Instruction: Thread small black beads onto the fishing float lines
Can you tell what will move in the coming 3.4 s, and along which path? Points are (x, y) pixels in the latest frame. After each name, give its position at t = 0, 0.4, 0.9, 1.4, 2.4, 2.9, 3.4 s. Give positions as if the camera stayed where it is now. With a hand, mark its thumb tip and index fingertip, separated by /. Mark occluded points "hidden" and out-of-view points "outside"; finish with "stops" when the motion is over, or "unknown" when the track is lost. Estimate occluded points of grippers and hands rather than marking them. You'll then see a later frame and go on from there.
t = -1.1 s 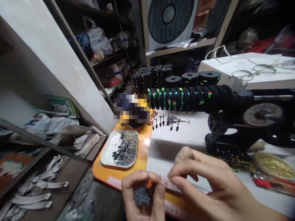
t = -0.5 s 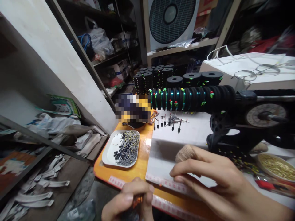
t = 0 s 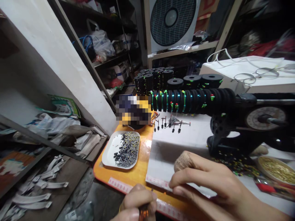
gray bead bundle on wires: hidden hidden (134, 167) (151, 173) hidden hidden (106, 200)
orange bead bundle on wires: (140, 182) (140, 172) (141, 164) stops
right hand: (181, 182)/(173, 195) (176, 188)/(171, 197) (180, 174)/(181, 184) (177, 175)/(174, 185) (178, 173)/(172, 183) (179, 177)/(169, 183) (186, 178)/(181, 190)

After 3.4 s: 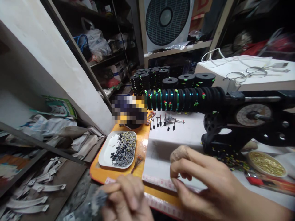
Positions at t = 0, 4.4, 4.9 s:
gray bead bundle on wires: (99, 200) hidden (66, 184)

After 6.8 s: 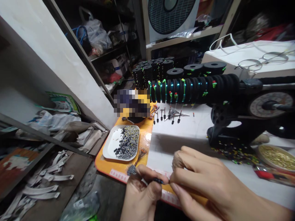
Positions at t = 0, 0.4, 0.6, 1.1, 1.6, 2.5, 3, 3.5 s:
gray bead bundle on wires: (132, 171) (132, 170) (132, 170) (134, 173) (136, 187) hidden hidden (150, 163)
small black bead sleeve: (158, 180) (158, 181) (158, 180) (160, 182) (171, 177) hidden hidden hidden
left hand: (159, 182)/(152, 179) (161, 182)/(153, 180) (161, 182)/(153, 178) (164, 184)/(156, 181) (167, 175)/(165, 180) unknown
right hand: (179, 179)/(189, 201) (178, 179)/(187, 200) (177, 178)/(185, 198) (178, 178)/(184, 197) (174, 170)/(172, 184) (196, 121)/(186, 126) (169, 193)/(161, 198) (170, 167)/(165, 173)

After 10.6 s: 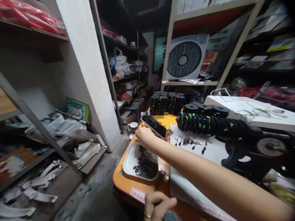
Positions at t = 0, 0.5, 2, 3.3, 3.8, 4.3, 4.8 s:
gray bead bundle on wires: hidden (141, 174) (182, 173) (192, 155) (206, 147) (168, 211) (159, 196)
gray bead bundle with white stem: (151, 149) (170, 172) (207, 175) (170, 147) stops
right hand: (133, 141)/(133, 135) (185, 170)/(177, 176) (239, 191)/(226, 204) (235, 181)/(225, 183) (262, 208)/(250, 214) (237, 208)/(221, 213) (217, 205)/(207, 211)

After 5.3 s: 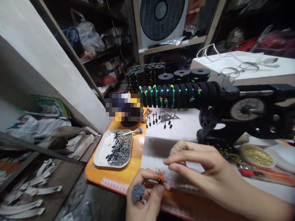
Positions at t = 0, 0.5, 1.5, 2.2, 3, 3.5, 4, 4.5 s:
gray bead bundle on wires: (138, 192) (145, 199) (138, 195) (132, 190) (134, 187) (126, 185) (127, 177) (124, 184)
orange bead bundle on wires: (160, 176) (161, 183) (146, 181) (140, 175) (142, 173) (133, 171) (133, 166) (131, 171)
left hand: (161, 181)/(158, 185) (174, 185)/(163, 185) (157, 180)/(155, 189) (150, 178)/(148, 189) (152, 178)/(153, 183) (144, 173)/(144, 186) (142, 170)/(144, 175) (139, 173)/(140, 177)
right hand: (172, 166)/(166, 171) (172, 176)/(170, 187) (175, 186)/(167, 189) (176, 188)/(165, 189) (170, 179)/(166, 188) (174, 205)/(158, 179) (185, 110)/(178, 115) (167, 188)/(158, 191)

